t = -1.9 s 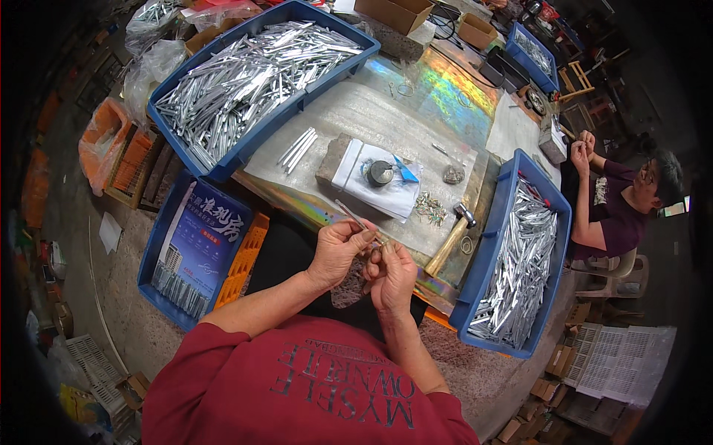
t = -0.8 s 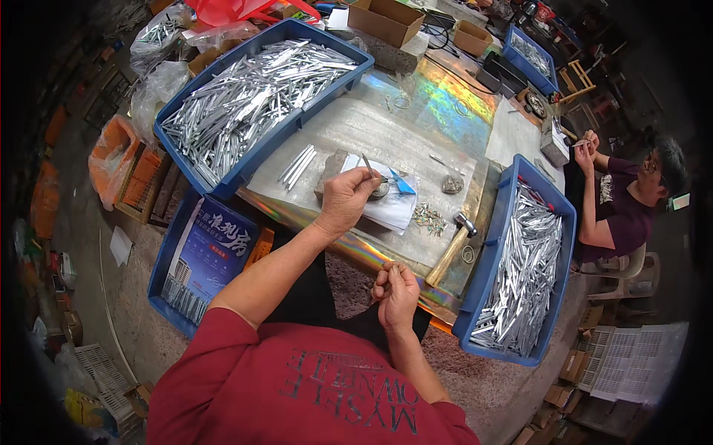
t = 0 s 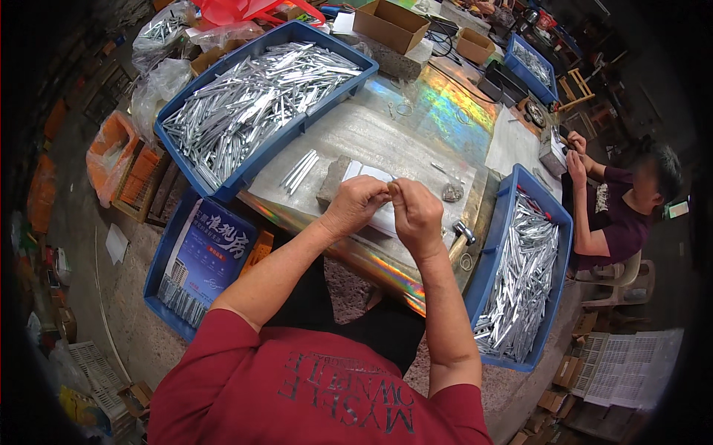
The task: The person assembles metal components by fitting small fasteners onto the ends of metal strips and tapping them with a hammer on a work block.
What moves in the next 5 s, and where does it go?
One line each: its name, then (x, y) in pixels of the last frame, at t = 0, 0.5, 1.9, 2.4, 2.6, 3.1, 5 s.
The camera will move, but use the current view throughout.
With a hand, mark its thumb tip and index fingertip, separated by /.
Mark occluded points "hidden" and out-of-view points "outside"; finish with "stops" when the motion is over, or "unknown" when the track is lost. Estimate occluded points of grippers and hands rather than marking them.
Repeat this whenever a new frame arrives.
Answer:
wooden-handled hammer: (457, 246) (457, 246) (509, 204) (470, 231) (471, 244) (460, 248) (458, 249)
silver metal strip: (391, 187) (393, 206) (399, 210) (397, 207) (394, 201) (370, 191) (308, 170)
left hand: (389, 197)/(386, 191) (389, 195)/(386, 189) (392, 200)/(391, 195) (390, 197)/(389, 192) (389, 194)/(385, 188) (378, 187)/(376, 188) (298, 167)/(294, 164)
right hand: (393, 187)/(398, 187) (408, 239)/(425, 219) (477, 259)/(507, 220) (457, 260)/(475, 232) (461, 257)/(474, 239) (448, 259)/(458, 253) (402, 276)/(393, 272)

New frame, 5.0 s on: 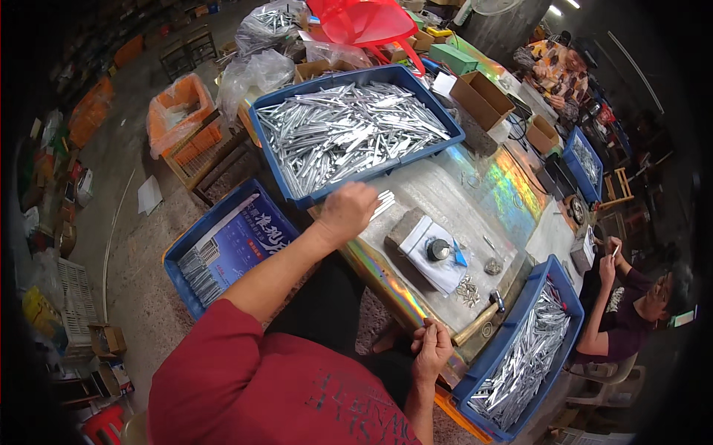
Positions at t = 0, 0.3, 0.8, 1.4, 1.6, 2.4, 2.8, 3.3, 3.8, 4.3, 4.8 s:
silver metal strip: hidden hidden hidden (408, 286) (413, 301) (410, 290) (404, 290) (412, 301) (412, 302) (409, 299) (407, 293)
left hand: (377, 202)/(373, 199) (339, 164)/(332, 160) (336, 156)/(334, 154) (416, 254)/(414, 254) (420, 270)/(417, 270) (416, 301)/(417, 305) (412, 300)/(412, 304) (418, 312)/(415, 316) (420, 316)/(420, 318) (413, 295)/(417, 298) (414, 297)/(418, 299)
right hand: (434, 325)/(427, 319) (430, 325)/(423, 319) (425, 325)/(419, 320) (416, 316)/(404, 310) (417, 318)/(405, 317) (458, 295)/(460, 296) (459, 297)/(460, 297) (457, 312)/(453, 314) (425, 318)/(421, 320) stops

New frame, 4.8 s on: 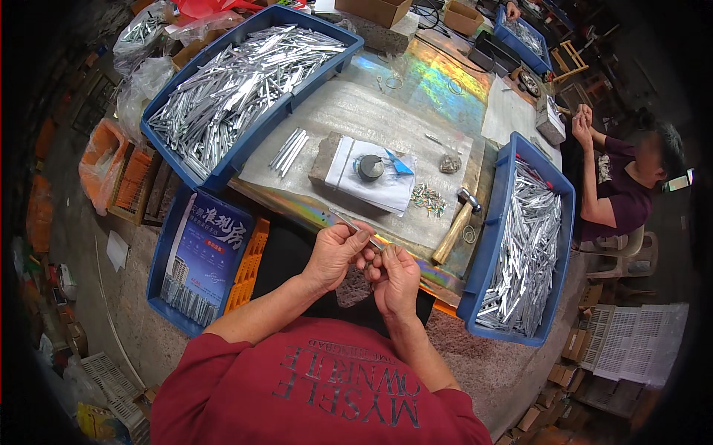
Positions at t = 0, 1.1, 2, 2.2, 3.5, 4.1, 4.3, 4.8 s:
wooden-handled hammer: (458, 224) (458, 224) (458, 224) (458, 224) (458, 224) (461, 222) (472, 219) (482, 180)
silver metal strip: (358, 229) (356, 231) (352, 160) (359, 154) (376, 171) (379, 178) stops
left hand: (366, 232)/(373, 232) (361, 231)/(368, 228) (363, 165)/(364, 163) (370, 160)/(370, 161) (380, 162)/(379, 161) (386, 167)/(384, 161) stops
right hand: (392, 245)/(385, 254) (391, 243)/(383, 245) (397, 246)/(387, 244) (398, 252)/(388, 251) (379, 179)/(381, 168) (454, 235)/(470, 226) (454, 234)/(464, 222) (447, 219)/(466, 180)

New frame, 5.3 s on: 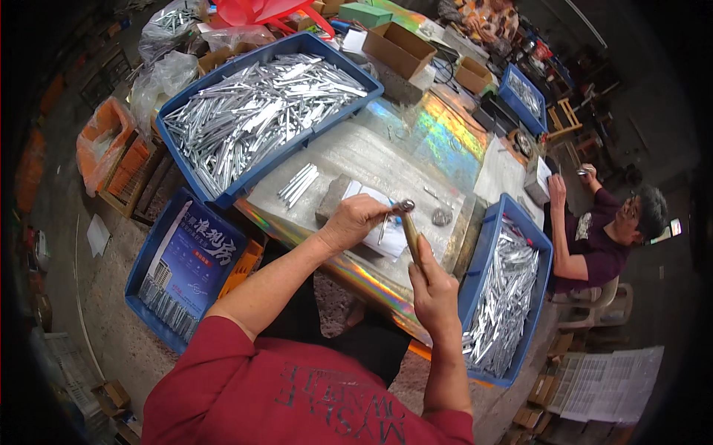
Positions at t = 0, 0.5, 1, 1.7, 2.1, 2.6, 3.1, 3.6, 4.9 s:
wooden-handled hammer: (413, 240) (449, 267) (440, 275) stops
silver metal strip: (383, 228) (382, 222) (357, 206) (309, 196) (314, 217) (347, 255) (353, 266) (302, 188) (301, 189)
left hand: (384, 216)/(384, 211) (386, 209)/(386, 207) (368, 199)/(363, 196) (302, 191)/(301, 186) (303, 211)/(302, 208) (330, 246)/(330, 245) (348, 266)/(342, 263) (297, 192)/(292, 193) (248, 150)/(248, 147)
right hand: (419, 265)/(428, 232) (443, 284)/(458, 265) (437, 281)/(444, 271) (375, 228)/(375, 199) (368, 225)/(386, 192) (353, 260)/(361, 238) (363, 260)/(365, 262) (376, 259)/(371, 251) (374, 285)/(366, 283)

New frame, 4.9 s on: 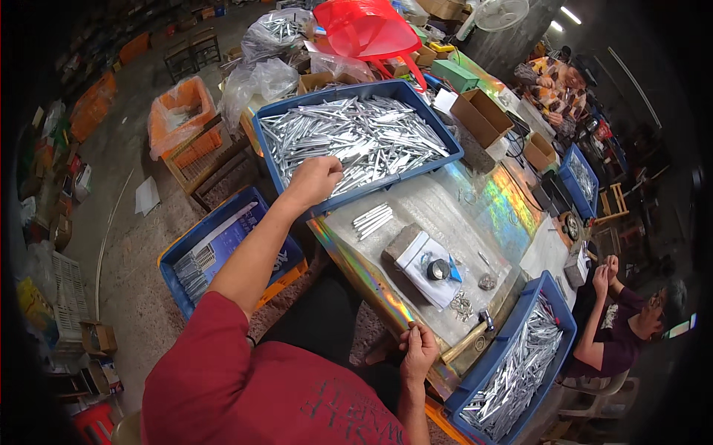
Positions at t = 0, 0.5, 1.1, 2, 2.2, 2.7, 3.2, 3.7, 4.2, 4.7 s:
silver metal strip: hidden (412, 274) (414, 305) (403, 300) (402, 302) (410, 316) (411, 313) (406, 298) (406, 303) (406, 308)
left hand: (341, 177)/(341, 174) (411, 279)/(412, 284) (417, 311)/(421, 311) (410, 312)/(407, 317) (408, 312)/(404, 318) (413, 326)/(410, 330) (414, 329)/(409, 334) (411, 306)/(411, 310) (413, 310)/(413, 314) (413, 318)/(414, 319)
right hand: (417, 329)/(410, 325) (410, 321)/(402, 316) (412, 328)/(405, 327) (447, 308)/(450, 306) (455, 311)/(457, 312) (450, 328)/(446, 328) (418, 331)/(412, 334) stops

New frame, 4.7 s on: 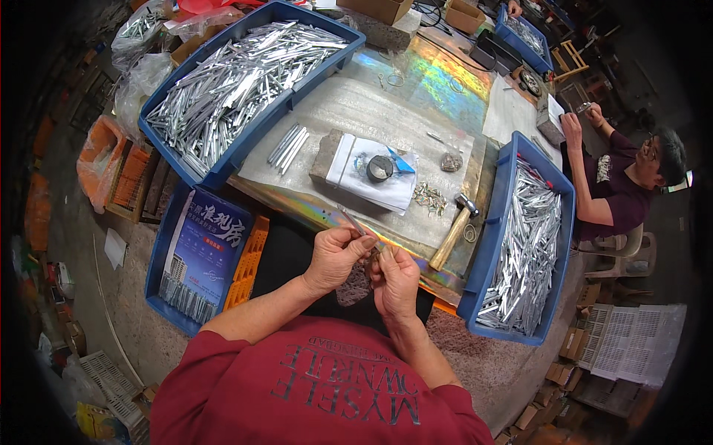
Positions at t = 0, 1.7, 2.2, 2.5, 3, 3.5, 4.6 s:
wooden-handled hammer: (455, 230) (455, 230) (455, 230) (455, 230) (455, 230) (455, 230) (459, 212)
silver metal strip: (360, 228) (355, 148) (358, 147) (360, 147) (394, 155) (383, 164) (385, 182)
left hand: (371, 237)/(374, 238) (367, 156)/(368, 155) (370, 155)/(370, 155) (372, 155)/(371, 156) (383, 166)/(381, 160) stops
right hand: (387, 248)/(380, 253) (390, 247)/(378, 249) (391, 249)/(380, 251) (392, 248)/(381, 250) (408, 158)/(407, 151) (386, 170)/(389, 161) (447, 234)/(455, 216)

